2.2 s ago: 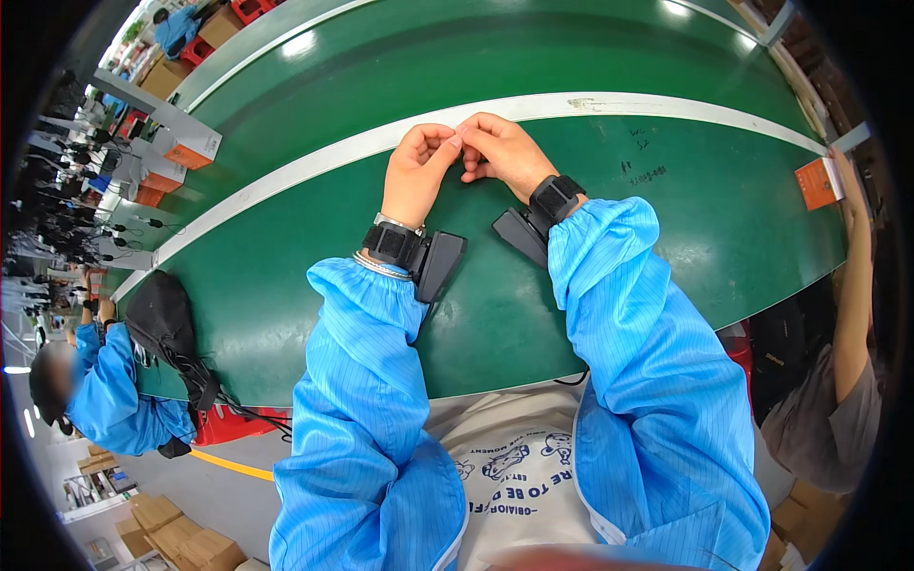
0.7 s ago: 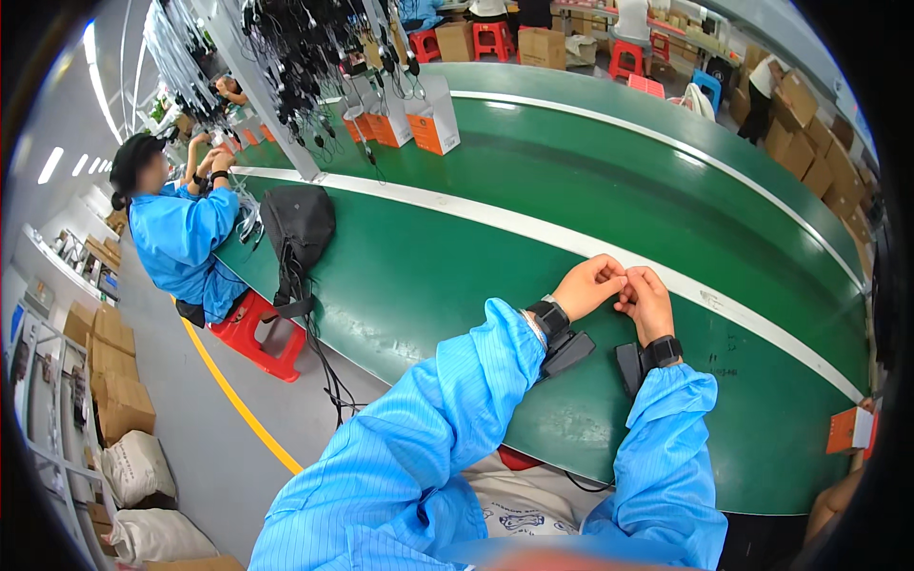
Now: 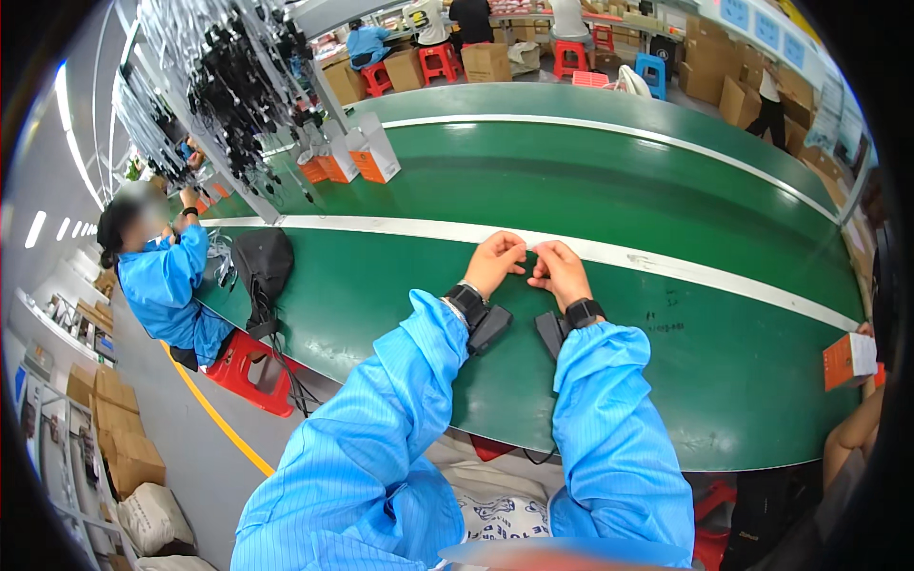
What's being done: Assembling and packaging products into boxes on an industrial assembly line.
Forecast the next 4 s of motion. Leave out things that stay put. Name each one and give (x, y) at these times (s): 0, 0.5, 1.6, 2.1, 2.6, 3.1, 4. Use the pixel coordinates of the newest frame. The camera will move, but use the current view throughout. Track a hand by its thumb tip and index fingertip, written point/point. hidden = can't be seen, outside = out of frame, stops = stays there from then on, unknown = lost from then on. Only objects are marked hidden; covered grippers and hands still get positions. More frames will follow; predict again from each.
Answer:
orange and white fan box: (374, 153) (374, 153) (374, 153) (384, 147) (441, 156) (537, 270) (536, 286)
left hand: (522, 248)/(523, 244) (512, 246)/(514, 245) (416, 176)/(396, 169) (417, 163)/(379, 159) (462, 180)/(434, 149) (526, 317)/(530, 238) (546, 324)/(514, 237)
right hand: (539, 245)/(535, 251) (528, 249)/(524, 256) (553, 258)/(543, 260) (585, 267)/(576, 267) (573, 269)/(569, 267) (544, 281)/(573, 243) (529, 293)/(536, 269)

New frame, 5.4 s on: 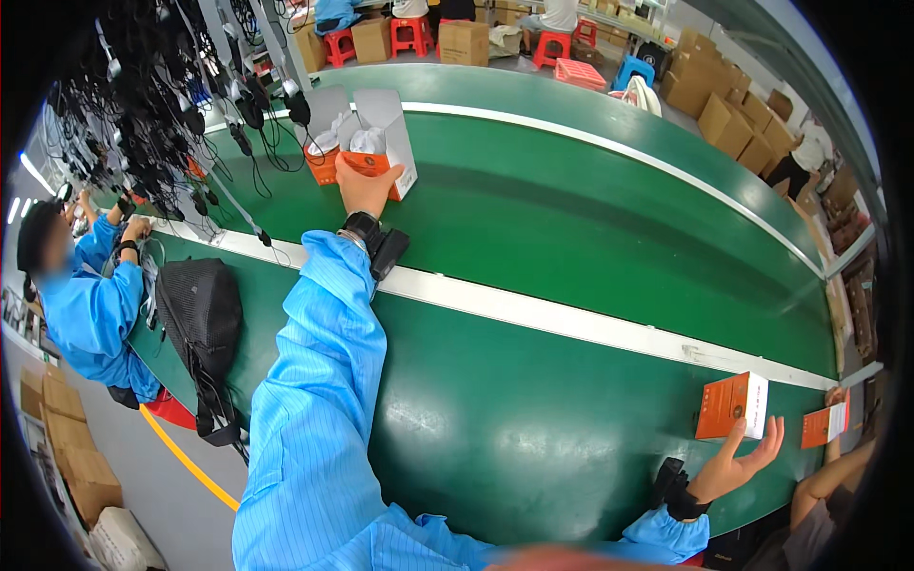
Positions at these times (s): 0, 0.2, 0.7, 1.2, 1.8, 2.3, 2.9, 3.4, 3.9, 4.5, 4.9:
orange and white fan box: (377, 157) (511, 207) (670, 416) (658, 421) (648, 417) (720, 408) (733, 415) (791, 463) stops
orange and white fan box: (326, 154) (326, 154) (326, 154) (326, 154) (326, 154) (326, 154) (369, 139) (643, 312) (696, 426) (694, 412) (690, 411)
left hand: (402, 167)/(341, 153) (514, 236)/(466, 174) (634, 462)/(661, 365) (627, 464)/(663, 372) (622, 461)/(653, 361) (531, 217)/(467, 159) (396, 147)/(336, 147) (629, 345)/(612, 262) (661, 457)/(672, 369) (649, 430)/(654, 351) (640, 436)/(658, 366)
right hand: (751, 422)/(775, 416) (699, 427)/(726, 407) (673, 432)/(698, 397) (643, 443)/(674, 414) (640, 439)/(652, 416) (718, 419)/(736, 404) (739, 419)/(761, 417) (648, 416)/(696, 393) (688, 419)/(727, 427) (663, 417)/(729, 405) (663, 426)/(723, 393)

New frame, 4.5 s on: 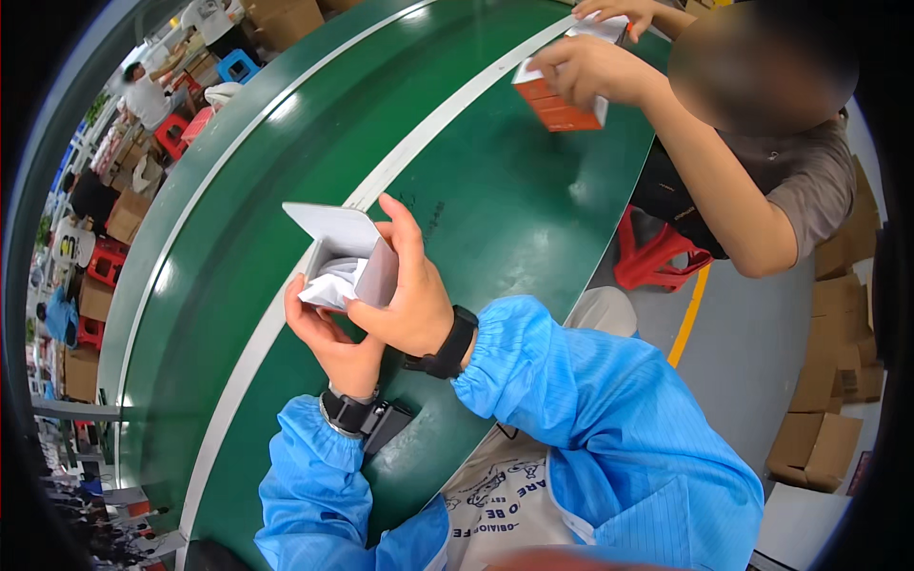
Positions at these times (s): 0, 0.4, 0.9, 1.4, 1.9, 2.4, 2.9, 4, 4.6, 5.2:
orange and white fan box: (561, 94) (561, 94) (561, 94) (561, 94) (561, 94) (561, 94) (561, 94) (561, 94) (561, 94) (546, 131)
orange and white fan box: (347, 271) (348, 273) (337, 309) (349, 299) (330, 305) (347, 281) (359, 280) stops
left hand: (380, 307)/(293, 282) (390, 314)/(309, 282) (347, 319)/(294, 298) (352, 312)/(329, 286) (310, 315)/(302, 269) (314, 310)/(321, 262) (377, 299)/(316, 254) (335, 309)/(282, 270) (367, 301)/(283, 264) (374, 307)/(302, 269)
right hand: (344, 305)/(380, 208) (356, 306)/(370, 209) (386, 333)/(348, 256) (377, 313)/(362, 246) (358, 326)/(348, 290) (354, 324)/(333, 294) (411, 230)/(376, 211) (387, 287)/(369, 249) (411, 232)/(408, 210) (598, 118)/(586, 114)

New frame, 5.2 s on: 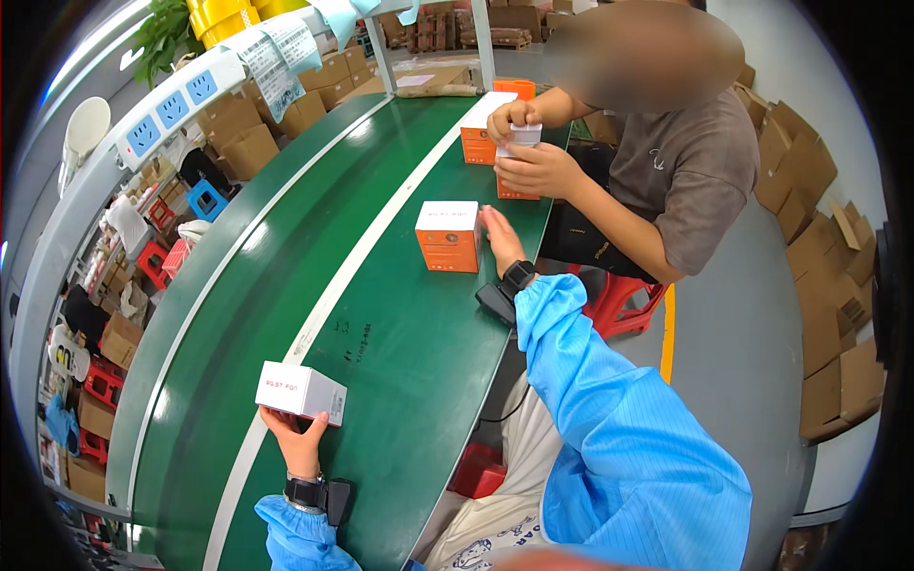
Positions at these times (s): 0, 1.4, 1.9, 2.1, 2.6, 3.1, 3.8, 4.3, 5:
orange and white fan box: (518, 164) (518, 164) (518, 164) (518, 164) (518, 164) (518, 164) (429, 253) (420, 260) (394, 278)
orange and white fan box: (448, 236) (405, 279) (396, 293) (391, 295) (406, 301) (397, 292) (398, 286) (383, 300) (357, 320)
orange and white fan box: (301, 394) (351, 298) (343, 299) (346, 318) (355, 321) (357, 318) (361, 312) (345, 317) (331, 334)
left hand: (324, 415)/(267, 390) (327, 293)/(328, 279) (289, 294)/(309, 265) (295, 299)/(323, 275) (305, 299)/(340, 285) (306, 306)/(324, 286) (356, 327)/(316, 303) (374, 340)/(313, 312) (343, 366)/(322, 355)
right hand: (490, 209)/(483, 207) (396, 240)/(394, 257) (385, 230)/(376, 239) (379, 249)/(371, 240) (425, 325)/(388, 274) (510, 187)/(524, 165) (428, 243)/(428, 211) (427, 297)/(414, 231) (414, 307)/(398, 233)

